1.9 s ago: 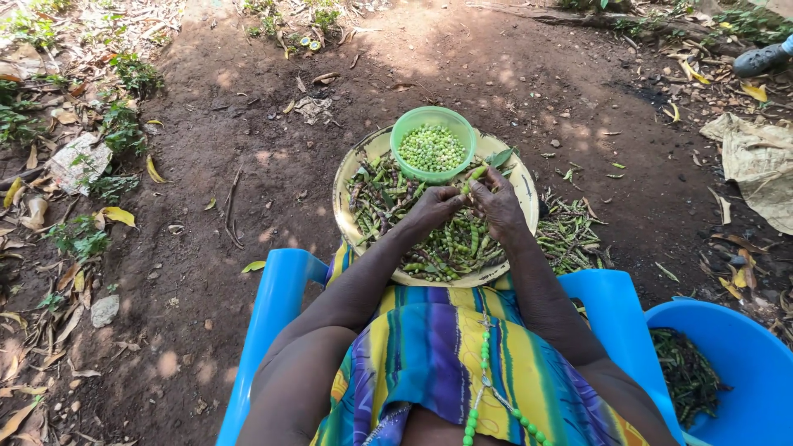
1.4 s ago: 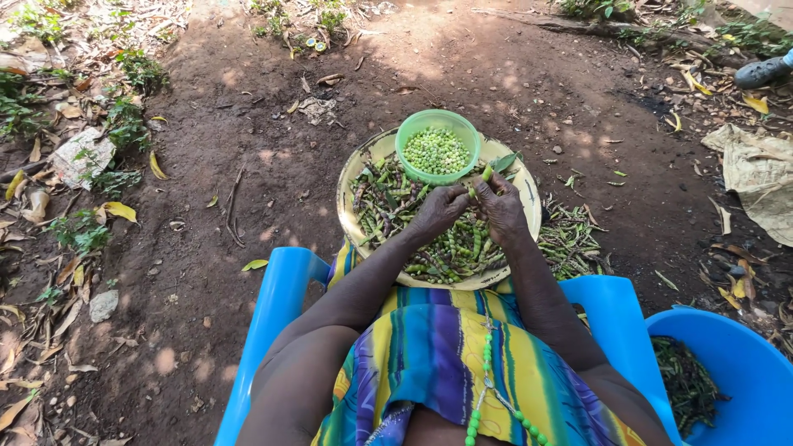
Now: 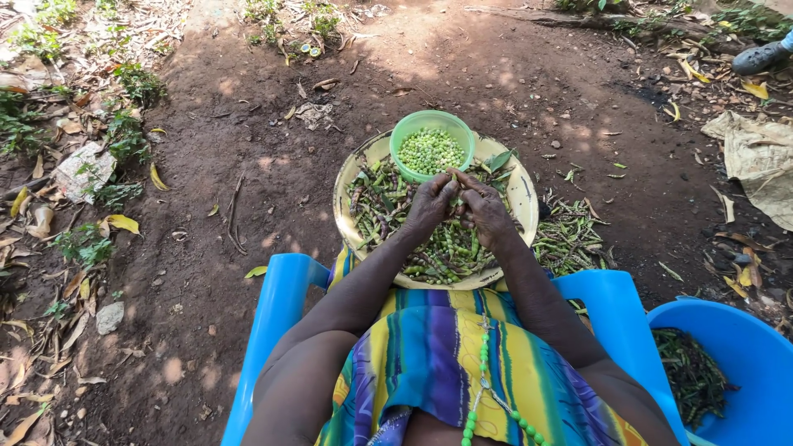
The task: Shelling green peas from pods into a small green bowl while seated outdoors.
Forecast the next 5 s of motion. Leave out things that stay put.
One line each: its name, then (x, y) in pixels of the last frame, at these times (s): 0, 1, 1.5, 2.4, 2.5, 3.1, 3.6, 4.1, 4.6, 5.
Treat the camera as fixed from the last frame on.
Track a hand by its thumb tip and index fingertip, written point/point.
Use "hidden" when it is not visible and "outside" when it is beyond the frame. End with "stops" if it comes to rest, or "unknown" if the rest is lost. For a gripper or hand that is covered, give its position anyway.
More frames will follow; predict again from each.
green pea pod: hidden hidden hidden hidden hidden (476, 183) (472, 187) (465, 184) (455, 185) (446, 182)
left hand: (455, 182)/(463, 186) (444, 185)/(454, 191) (454, 191)/(459, 197) (432, 177)/(439, 187) (430, 178)/(438, 185) (462, 199)/(469, 207) (464, 202)/(467, 211) (452, 193)/(451, 196) (458, 186)/(466, 188) (439, 173)/(454, 184)
right hand: (463, 195)/(450, 171) (440, 205)/(441, 179) (455, 188)/(453, 185) (446, 217)/(464, 221) (442, 237)/(469, 237) (472, 183)/(476, 184) (476, 185)/(469, 185) (462, 190)/(457, 186) (466, 197)/(453, 172) (455, 199)/(449, 173)

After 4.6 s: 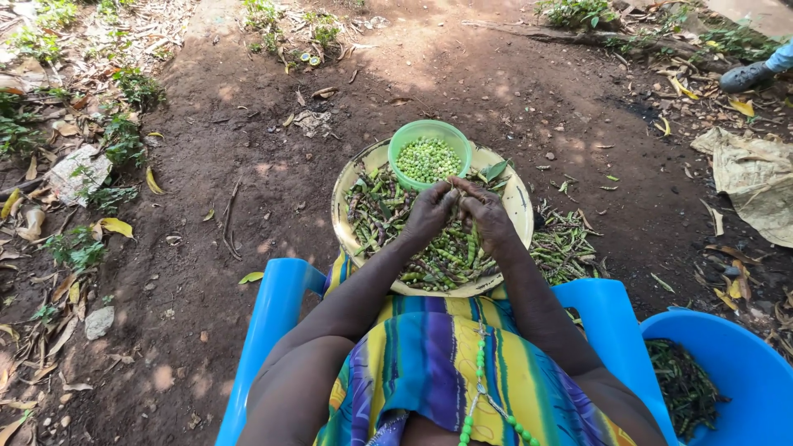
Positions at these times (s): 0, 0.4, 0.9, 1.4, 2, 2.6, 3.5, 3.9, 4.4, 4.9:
green pea pod: hidden hidden hidden hidden hidden (470, 188) (476, 187) (468, 191) (452, 187) (444, 186)
left hand: (456, 192)/(464, 194) (438, 179)/(452, 189) (439, 186)/(446, 195) (457, 204)/(461, 209) (453, 215)/(455, 220) (443, 195)/(442, 195) (463, 202)/(461, 208) (451, 198)/(445, 199) (459, 191)/(460, 195) (440, 184)/(452, 184)
right hand: (464, 202)/(451, 179) (453, 205)/(447, 179) (439, 208)/(440, 176) (459, 193)/(455, 196) (498, 175)/(491, 183) (477, 183)/(480, 185) (471, 187)/(469, 189) (458, 198)/(456, 193) (459, 206)/(450, 174) (452, 204)/(443, 175)

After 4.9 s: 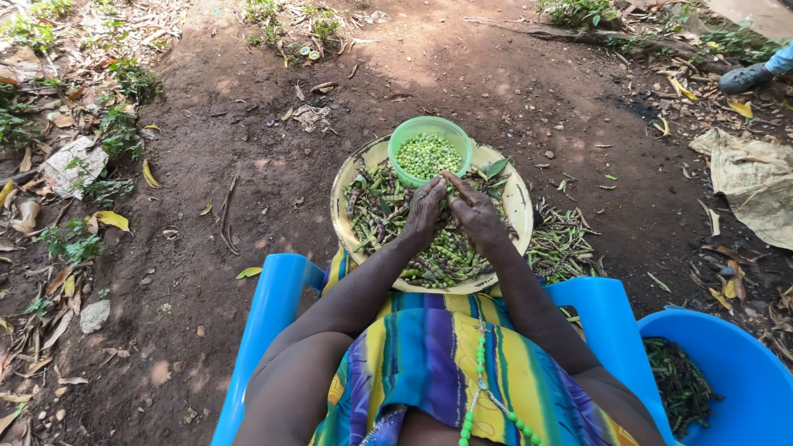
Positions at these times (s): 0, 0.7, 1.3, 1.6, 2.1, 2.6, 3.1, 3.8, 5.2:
green pea pod: (445, 185) (453, 196) (488, 194) hidden hidden hidden hidden hidden hidden
green pea pod: hidden hidden hidden hidden (464, 199) (457, 190) (471, 187) (473, 183) (450, 187)
left hand: (440, 182)/(453, 182) (450, 190)/(464, 193) (429, 180)/(435, 190) (434, 182)/(441, 193) (453, 214)/(453, 209) (448, 197)/(444, 201) (464, 201)/(464, 213) (460, 204)/(463, 211) (444, 183)/(447, 196)
right hand: (453, 202)/(444, 173) (455, 196)/(450, 192) (475, 191)/(475, 195) (457, 230)/(450, 216) (468, 204)/(468, 196) (460, 208)/(453, 196) (467, 190)/(467, 183) (471, 187)/(470, 181) (460, 206)/(454, 180)

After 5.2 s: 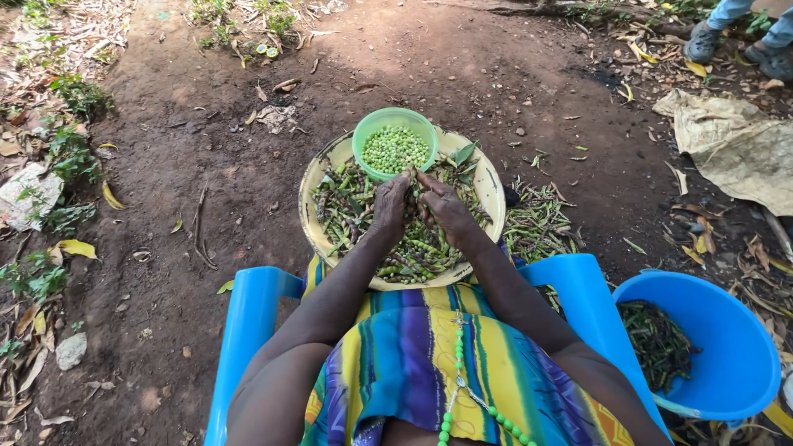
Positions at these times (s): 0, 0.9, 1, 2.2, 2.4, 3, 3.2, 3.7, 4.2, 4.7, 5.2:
green pea pod: (411, 178) (416, 186) (418, 190) (436, 181) (432, 200) (449, 189) hidden hidden hidden hidden hidden
left hand: (405, 175)/(410, 188) (415, 183)/(428, 183) (418, 191)/(424, 195) (412, 179)/(419, 202) (428, 198)/(426, 202) (420, 194)/(423, 202) (400, 177)/(406, 193) (414, 189)/(421, 191) (433, 198)/(436, 202) (430, 199)/(435, 205) (425, 193)/(421, 193)
right hand: (423, 196)/(415, 170) (417, 191)/(414, 186) (421, 185)/(420, 183) (437, 182)/(436, 182) (422, 208)/(420, 206) (451, 188)/(449, 185) (496, 180)/(514, 154) (438, 233)/(440, 219) (431, 182)/(438, 172) (433, 178)/(432, 188) (426, 188)/(425, 187)

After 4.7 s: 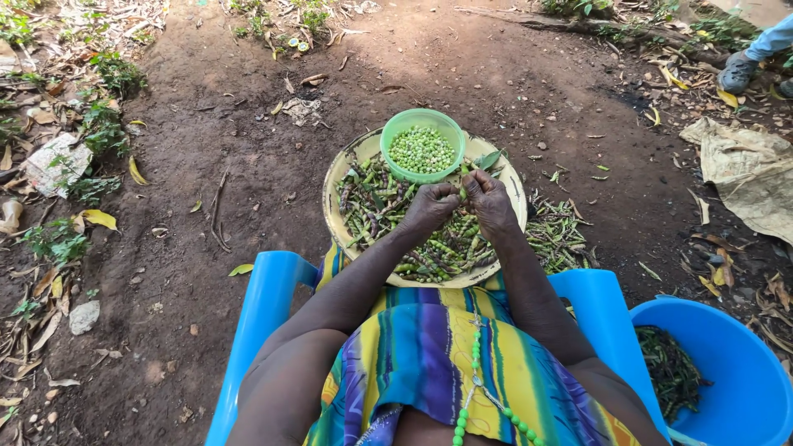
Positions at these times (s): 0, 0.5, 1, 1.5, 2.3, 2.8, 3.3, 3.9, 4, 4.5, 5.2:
green pea pod: (463, 180) (467, 180) (468, 181) (449, 182) (445, 190) (447, 194) (456, 194) (608, 207) (608, 207) hidden hidden
left hand: (460, 198)/(463, 205) (455, 191)/(451, 191) (450, 189)/(453, 195) (454, 181)/(462, 184) (440, 182)/(447, 180) (450, 191)/(454, 200) (461, 202)/(465, 207) (442, 183)/(444, 193) (442, 184)/(447, 191) (441, 185)/(446, 192) (458, 200)/(462, 204)
right hand: (466, 177)/(462, 187) (458, 186)/(457, 186) (456, 188)/(457, 183) (460, 197)/(447, 172) (438, 205)/(436, 171) (456, 187)/(455, 184) (463, 190)/(464, 185) (490, 195)/(483, 195) (470, 222)/(458, 219) (473, 212)/(468, 202) (468, 178)/(468, 180)

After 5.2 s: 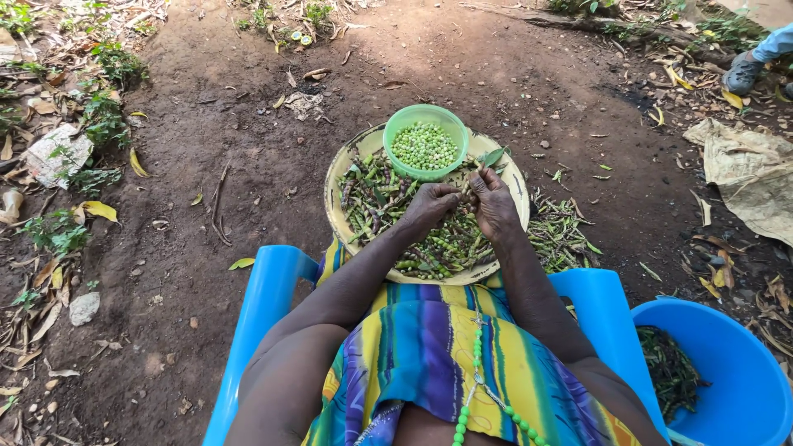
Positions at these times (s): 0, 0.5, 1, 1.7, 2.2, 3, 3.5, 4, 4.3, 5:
green pea pod: (472, 177) (468, 176) (463, 175) (452, 179) (447, 176) (452, 178) (459, 181) (464, 183) (463, 182) (478, 175)
left hand: (462, 196)/(466, 200) (458, 188)/(456, 194) (448, 186)/(445, 187) (455, 179)/(459, 184) (443, 172)/(448, 176) (450, 181)/(456, 177) (451, 181)/(459, 191) (462, 187)/(465, 194) (466, 185)/(469, 197) (471, 194)/(471, 204)
right hand: (472, 174)/(473, 176) (473, 173)/(471, 171) (459, 184)/(455, 178) (463, 188)/(451, 167) (458, 191)/(444, 161) (455, 183)/(449, 169) (457, 186)/(455, 184) (466, 177)/(465, 178) (466, 179)/(465, 179) (484, 171)/(476, 162)

